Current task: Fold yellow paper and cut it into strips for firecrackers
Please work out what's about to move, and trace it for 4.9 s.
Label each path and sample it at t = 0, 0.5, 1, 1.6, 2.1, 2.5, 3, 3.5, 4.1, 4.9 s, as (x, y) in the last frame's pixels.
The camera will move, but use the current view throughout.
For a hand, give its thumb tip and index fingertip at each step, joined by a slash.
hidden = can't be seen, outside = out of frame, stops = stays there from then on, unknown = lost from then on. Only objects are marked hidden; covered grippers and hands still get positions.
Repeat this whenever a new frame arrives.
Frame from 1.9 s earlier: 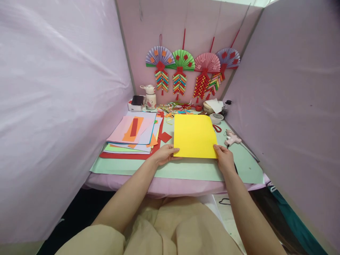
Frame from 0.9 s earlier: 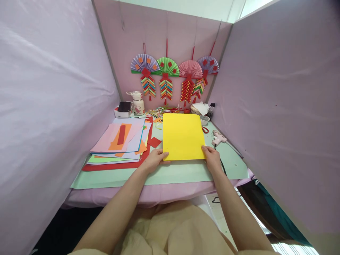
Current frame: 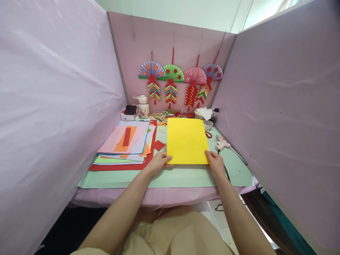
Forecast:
yellow sheet of paper: (187, 142) (184, 139) (184, 136) (180, 138) (182, 139) (182, 140) (181, 140) (182, 139) (182, 141) (183, 154)
left hand: (175, 157)/(176, 156) (173, 155)/(174, 153) (174, 155)/(175, 151) (174, 155)/(175, 149) (175, 156)/(176, 151) (175, 156)/(176, 151) (175, 156)/(176, 151) (176, 156)/(176, 149) (176, 156)/(177, 151) (205, 188)/(196, 163)

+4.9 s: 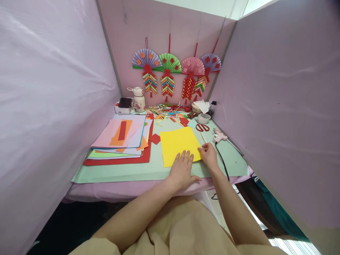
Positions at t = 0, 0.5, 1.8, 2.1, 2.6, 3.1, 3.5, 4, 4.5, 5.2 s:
yellow sheet of paper: (181, 147) (180, 146) (186, 132) (185, 134) (183, 134) (183, 135) (182, 138) (183, 143) stops
right hand: (199, 148)/(203, 147) (200, 149)/(202, 148) (203, 146)/(205, 144) (200, 146)/(198, 144) (198, 144)/(198, 146) (198, 143)/(198, 146) (197, 144)/(197, 148) (197, 146)/(200, 151) (196, 148)/(196, 149) (195, 149)/(196, 150)

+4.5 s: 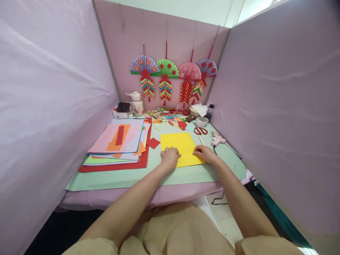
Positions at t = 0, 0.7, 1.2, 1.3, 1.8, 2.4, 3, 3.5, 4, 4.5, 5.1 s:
left hand: (179, 154)/(178, 157) (179, 154)/(177, 156) (179, 154)/(177, 154) (180, 155)/(179, 154) (200, 172)/(190, 157) (198, 177)/(189, 157) (192, 175)/(186, 157) (192, 177)/(187, 156) (192, 179)/(187, 156) (192, 174)/(183, 154) (191, 175)/(183, 155)
right hand: (194, 152)/(194, 153) (193, 153)/(195, 154) (193, 153)/(195, 154) (193, 154)/(195, 154) (193, 154)/(195, 155) (193, 154)/(195, 155) (193, 154)/(196, 156) (189, 154)/(192, 155) stops

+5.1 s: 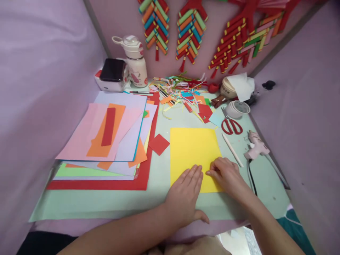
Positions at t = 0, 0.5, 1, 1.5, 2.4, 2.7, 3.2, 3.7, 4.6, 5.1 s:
left hand: (215, 225)/(203, 174) (213, 223)/(206, 174) (213, 222)/(210, 179) (213, 222)/(211, 181) (215, 224)/(210, 180) (215, 222)/(210, 180) (215, 225)/(211, 179) (214, 222)/(210, 180) (212, 216)/(210, 179) (211, 213)/(210, 178)
right hand: (209, 169)/(213, 172) (209, 167)/(213, 172) (209, 167)/(214, 172) (209, 167)/(214, 171) (212, 166)/(215, 170) (215, 170)/(217, 173) (213, 168)/(216, 172) (215, 167)/(217, 168) (215, 206)/(216, 183) (214, 207)/(217, 182)

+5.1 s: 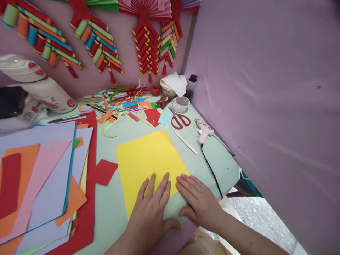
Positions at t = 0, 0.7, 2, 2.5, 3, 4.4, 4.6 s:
left hand: (180, 222)/(171, 184) (180, 220)/(171, 184) (180, 220)/(172, 184) (186, 230)/(173, 191) (178, 221)/(181, 177) (173, 189)/(181, 175) (173, 189)/(181, 176)
right hand: (180, 214)/(176, 186) (186, 169)/(182, 165) (184, 163)/(184, 165) (184, 164)/(185, 165) (183, 165)/(185, 165) (185, 212)/(177, 192) (185, 211)/(177, 191)

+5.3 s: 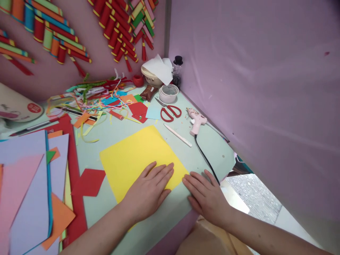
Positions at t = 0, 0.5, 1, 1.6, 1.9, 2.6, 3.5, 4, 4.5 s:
yellow sheet of paper: (142, 168) (142, 169) (144, 171) (145, 169) (145, 169) (144, 170) (146, 171) (145, 173) (145, 176)
left hand: (170, 188)/(177, 171) (170, 189)/(176, 172) (170, 190)/(176, 174) (169, 189)/(175, 174) (169, 190)/(175, 173) (169, 190)/(176, 174) (164, 215)/(167, 206) outside/(148, 232) outside
right hand: (191, 193)/(182, 181) (191, 194)/(184, 177) (187, 197)/(176, 195) (178, 203)/(169, 203) (185, 196)/(177, 196) (195, 191)/(184, 187) (187, 196)/(175, 195) (187, 197)/(175, 195) (187, 198)/(175, 198)

